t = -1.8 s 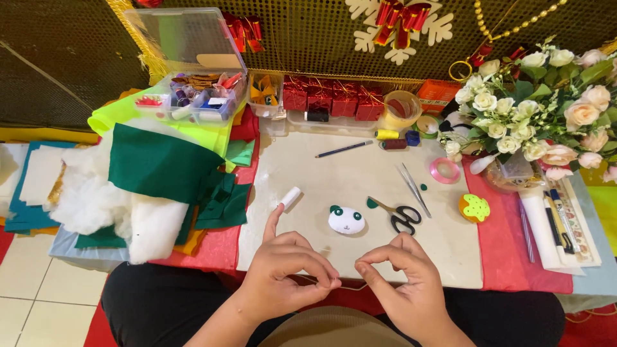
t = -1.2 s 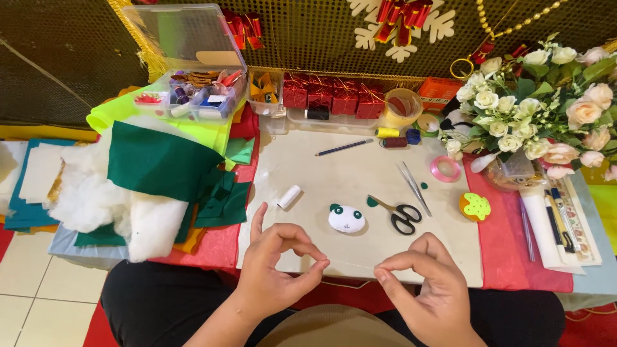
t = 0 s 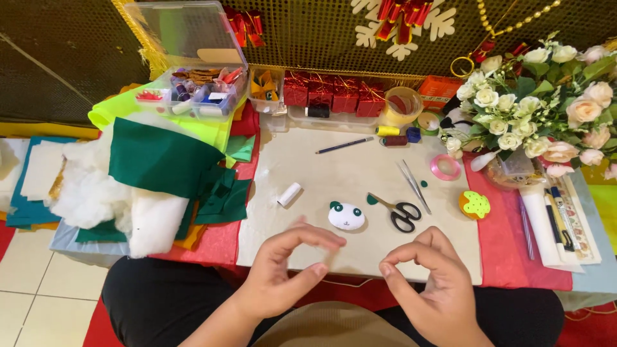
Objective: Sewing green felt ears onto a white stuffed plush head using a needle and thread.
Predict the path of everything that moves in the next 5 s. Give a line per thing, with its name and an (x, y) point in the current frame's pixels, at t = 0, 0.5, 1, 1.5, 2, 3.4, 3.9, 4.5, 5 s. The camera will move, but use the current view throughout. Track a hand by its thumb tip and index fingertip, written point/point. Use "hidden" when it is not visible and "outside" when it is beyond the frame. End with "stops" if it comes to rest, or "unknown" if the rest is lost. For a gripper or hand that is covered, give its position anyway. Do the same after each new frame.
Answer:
white stuffed plush head: (347, 217) (347, 217) (347, 217) (347, 217) (347, 217) (343, 212) (327, 207) outside hidden
small green felt ear: (372, 200) (372, 200) (372, 200) (372, 200) (372, 200) (372, 200) (370, 191) outside hidden
needle with white thread: (362, 271) (370, 281) (362, 281) (350, 268) (390, 298) hidden hidden (435, 296) (440, 345)
left hand: (327, 273)/(333, 254) (357, 296)/(355, 297) (336, 301)/(340, 306) (297, 264)/(297, 266) (165, 320)/(156, 330) (346, 226)/(341, 203) (325, 230)/(330, 197) (344, 335)/(311, 287) outside
right hand: (386, 273)/(385, 268) (383, 283)/(382, 276) (398, 271)/(399, 267) (381, 295)/(383, 297) (459, 285)/(451, 260) (394, 221)/(395, 210) (377, 200)/(379, 200) (414, 307)/(415, 306) outside

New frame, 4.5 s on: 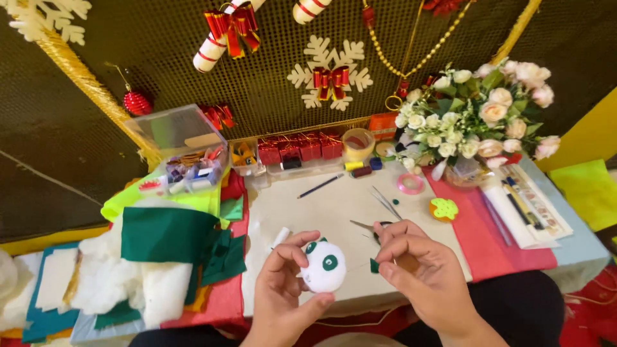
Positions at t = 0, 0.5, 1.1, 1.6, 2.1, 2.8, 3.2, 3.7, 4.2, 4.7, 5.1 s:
white stuffed plush head: (324, 267) outside outside outside outside outside outside outside outside outside outside
small green felt ear: (374, 265) outside outside outside outside outside outside outside outside outside outside
needle with white thread: (394, 260) (399, 289) (405, 335) (418, 341) (448, 331) (471, 330) (459, 340) (455, 331) (458, 329) (458, 329) (465, 332)
left hand: (334, 304)/(305, 270) outside/(317, 344) outside/(356, 342) outside/(356, 346) outside outside outside outside outside outside outside/(368, 311)
right hand: (382, 272)/(381, 270) outside outside outside outside outside outside outside outside outside outside

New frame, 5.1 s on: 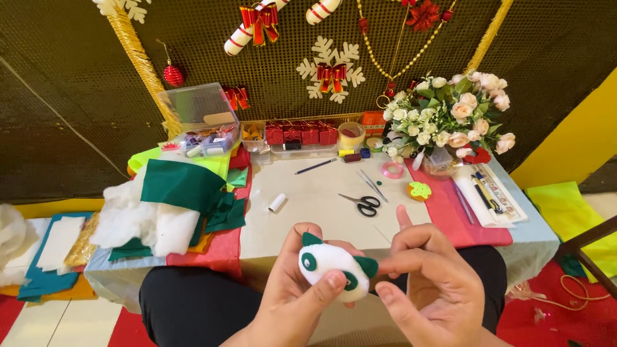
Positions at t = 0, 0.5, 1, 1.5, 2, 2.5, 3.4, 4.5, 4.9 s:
small green felt ear: (367, 266) (368, 272) (371, 273) (373, 274) (373, 267) hidden hidden (365, 246) (365, 248)
needle with white thread: (384, 236) (388, 237) (394, 234) (394, 233) (401, 229) (409, 225) (403, 222) (377, 226) (376, 226)
left hand: (337, 279)/(318, 238) (340, 281)/(317, 242) (343, 287)/(319, 245) (345, 289)/(319, 249) (348, 287)/(315, 252) (357, 283)/(322, 253) (361, 289)/(330, 259) (349, 275)/(313, 230) (349, 274)/(314, 229)
right hand: (383, 290)/(380, 272) (371, 308)/(380, 277) (363, 304)/(384, 270) (367, 305)/(383, 273) (370, 292)/(386, 263) (375, 297)/(380, 253) (373, 298)/(369, 253) (374, 258)/(373, 252) (370, 260)/(370, 257)

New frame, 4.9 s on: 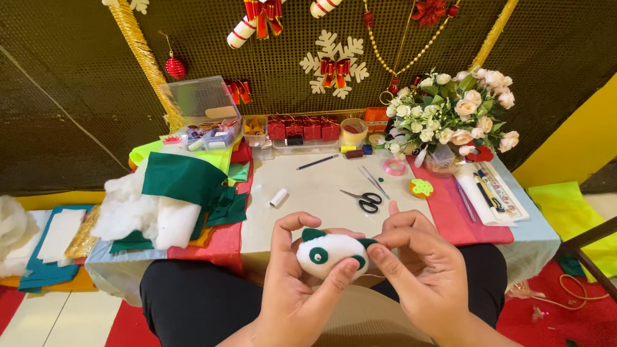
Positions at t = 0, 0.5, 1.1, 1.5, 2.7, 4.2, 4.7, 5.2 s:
white stuffed plush head: (332, 255) (327, 252) (326, 252) (341, 264) (341, 263) (328, 253) (331, 249) (334, 304)
small green felt ear: (367, 243) (363, 241) (361, 243) (377, 262) (376, 252) (361, 240) (363, 236) (371, 325)
needle with white thread: (379, 221) (378, 221) (389, 220) (398, 219) (379, 229) hidden hidden (415, 274)
left hand: (352, 268)/(317, 223) (347, 263)/(312, 221) (344, 264)/(311, 223) (351, 272)/(330, 226) (359, 277)/(326, 209) (344, 263)/(307, 207) (350, 260)/(316, 207) (354, 327)/(339, 244)
right hand: (373, 254)/(372, 251) (387, 254)/(374, 241) (371, 274)/(371, 250) (387, 258)/(380, 249) (383, 265)/(392, 266) (381, 268)/(376, 249) (364, 267)/(368, 243) (375, 308)/(391, 304)

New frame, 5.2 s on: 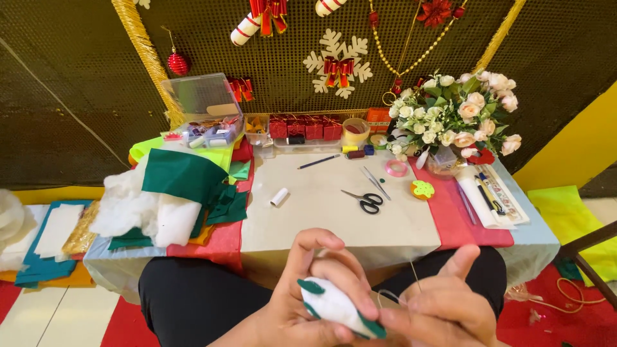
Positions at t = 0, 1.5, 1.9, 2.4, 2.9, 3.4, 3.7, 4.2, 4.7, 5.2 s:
white stuffed plush head: (335, 306) (338, 253) (324, 243) (326, 243) (324, 247) (334, 253) (335, 255) (341, 259) stops
small green felt ear: (372, 327) (344, 288) (327, 277) (329, 278) (324, 280) (334, 288) (336, 289) (344, 295) (347, 299) (345, 301)
needle with white thread: (415, 276) (440, 316) hidden hidden hidden hidden hidden hidden hidden hidden
left hand: (355, 329)/(340, 245) (333, 292)/(302, 256) (318, 279)/(286, 245) (319, 280)/(287, 247) (316, 277)/(285, 248) (327, 287)/(294, 255) (327, 286)/(292, 256) (330, 290)/(299, 258) (333, 295)/(300, 261) (335, 295)/(302, 263)
right hand: (376, 310)/(391, 306) (496, 312)/(536, 311) unknown

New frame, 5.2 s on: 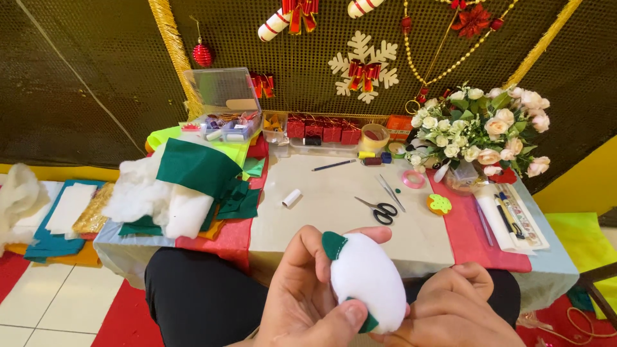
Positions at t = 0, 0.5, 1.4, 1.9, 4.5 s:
white stuffed plush head: (367, 280) (368, 280) (366, 277) (367, 276) (368, 293)
small green felt ear: (368, 321) (371, 323) (368, 317) (382, 319) (374, 335)
left hand: (357, 313)/(324, 275) (357, 315)/(325, 274) (355, 313)/(324, 274) (372, 323)/(324, 280) (358, 333)/(331, 284)
right hand: (403, 325)/(410, 312) (405, 319)/(415, 310) (391, 335)/(413, 316) (412, 321)/(421, 307) (549, 333)/(575, 310)

